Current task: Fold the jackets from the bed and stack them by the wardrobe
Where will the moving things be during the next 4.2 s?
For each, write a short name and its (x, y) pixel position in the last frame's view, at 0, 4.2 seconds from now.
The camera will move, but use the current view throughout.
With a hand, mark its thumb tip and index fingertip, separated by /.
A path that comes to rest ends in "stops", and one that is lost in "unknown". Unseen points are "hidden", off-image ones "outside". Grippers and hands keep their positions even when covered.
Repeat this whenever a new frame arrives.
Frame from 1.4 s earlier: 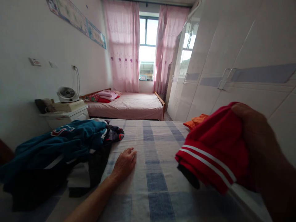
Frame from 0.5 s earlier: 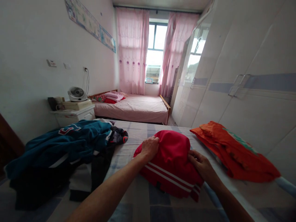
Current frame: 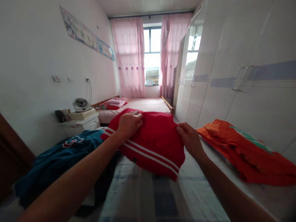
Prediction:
red jacket with white stripes: (150, 142) (97, 157)
orange top with green print: (243, 153) (155, 149)
left hand: (138, 113)/(138, 115) (108, 146)/(108, 148)
right hand: (181, 125)/(178, 127) (194, 136)/(195, 138)

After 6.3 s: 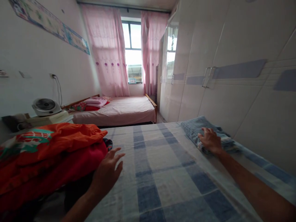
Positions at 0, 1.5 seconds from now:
light blue tweed jacket with white trim: (208, 134) (84, 162)
left hand: (121, 161)/(125, 155) (56, 111)/(69, 106)
right hand: (199, 133)/(201, 129) (151, 104)/(154, 112)

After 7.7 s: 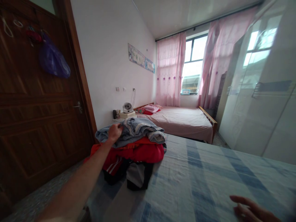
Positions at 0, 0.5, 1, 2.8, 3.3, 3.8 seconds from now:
light blue tweed jacket with white trim: (134, 131) (232, 127) (265, 215) hidden hidden (219, 191)
left hand: (126, 124)/(124, 125) (251, 114)/(267, 110) outside unknown

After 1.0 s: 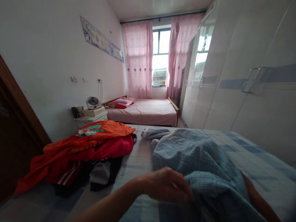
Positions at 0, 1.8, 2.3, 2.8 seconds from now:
light blue tweed jacket with white trim: (199, 166) hidden hidden (175, 161)

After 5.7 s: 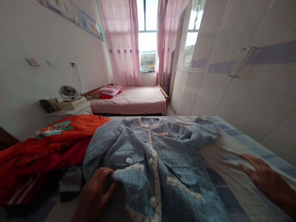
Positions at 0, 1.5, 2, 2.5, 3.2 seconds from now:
light blue tweed jacket with white trim: (153, 166) (153, 165) (154, 166) (161, 168) (159, 153)
left hand: (115, 181)/(114, 175) (109, 160)/(114, 160) (99, 163)/(101, 159) unknown
right hand: (235, 165)/(230, 156) (181, 167)/(179, 168) (195, 143)/(193, 143) (208, 137)/(207, 137) (180, 128)/(179, 128)

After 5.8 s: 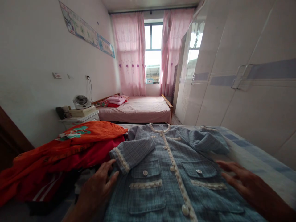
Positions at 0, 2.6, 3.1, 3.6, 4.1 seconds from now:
light blue tweed jacket with white trim: (172, 170) (169, 159) (171, 163) (171, 162) (168, 153)
right hand: (222, 175)/(214, 167) (176, 153)/(167, 168) unknown

